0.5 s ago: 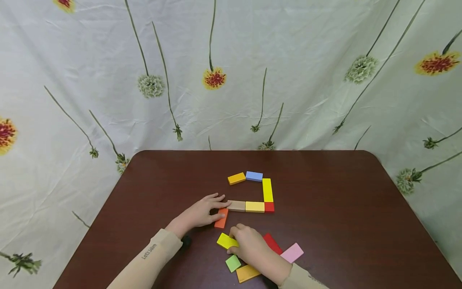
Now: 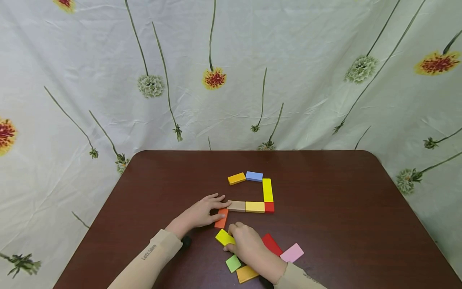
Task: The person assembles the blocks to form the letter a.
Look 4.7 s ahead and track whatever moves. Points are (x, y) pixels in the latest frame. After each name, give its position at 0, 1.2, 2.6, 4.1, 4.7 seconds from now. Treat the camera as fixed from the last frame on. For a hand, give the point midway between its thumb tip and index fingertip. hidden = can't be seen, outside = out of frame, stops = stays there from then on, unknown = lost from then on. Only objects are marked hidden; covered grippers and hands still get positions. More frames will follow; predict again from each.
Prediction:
red rectangular block: (272, 244) (269, 248) (249, 250) (246, 252) (246, 252)
right hand: (218, 243) (254, 236) (239, 250) (254, 241) (281, 250)

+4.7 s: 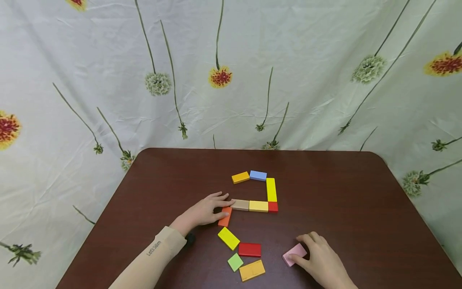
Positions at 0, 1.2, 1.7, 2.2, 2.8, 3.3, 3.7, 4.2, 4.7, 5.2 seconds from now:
pink rectangular block: (295, 254) (282, 235) (275, 226) (273, 222) stops
right hand: (284, 249) (272, 239) (264, 230) (263, 226) (263, 225) (255, 228) (233, 247) (222, 261) (222, 264) (221, 267)

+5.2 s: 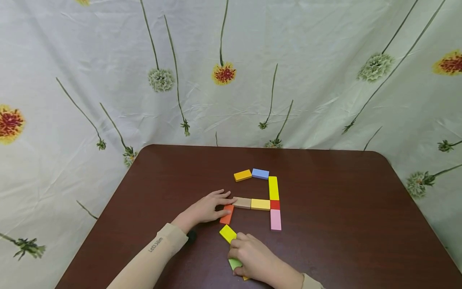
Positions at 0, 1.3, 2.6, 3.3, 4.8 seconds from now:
green square block: (235, 263) (263, 233) stops
light orange rectangular block: (245, 279) (245, 279) (248, 269) (251, 270) (285, 242)
right hand: (222, 265) (249, 234) (234, 272) (238, 273) (270, 245)

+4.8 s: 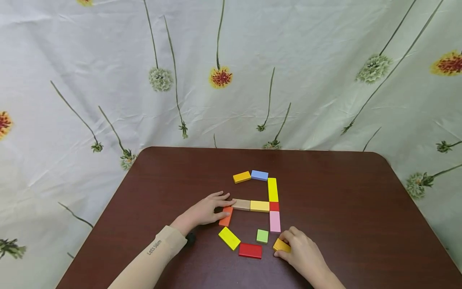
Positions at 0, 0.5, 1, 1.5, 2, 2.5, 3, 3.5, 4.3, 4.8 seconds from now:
light orange rectangular block: (284, 246) (285, 248) (279, 244) (277, 243) (277, 242) (272, 237) stops
right hand: (269, 248) (272, 250) (267, 247) (265, 245) (265, 241) (252, 236) stops

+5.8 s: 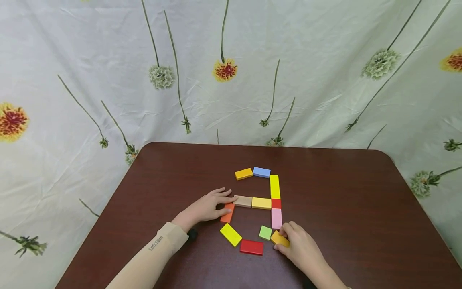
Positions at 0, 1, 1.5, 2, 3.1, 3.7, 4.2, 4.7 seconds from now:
right hand: (269, 242) (244, 248) (242, 246) (244, 241) (263, 236) (256, 234) (256, 232) (263, 218)

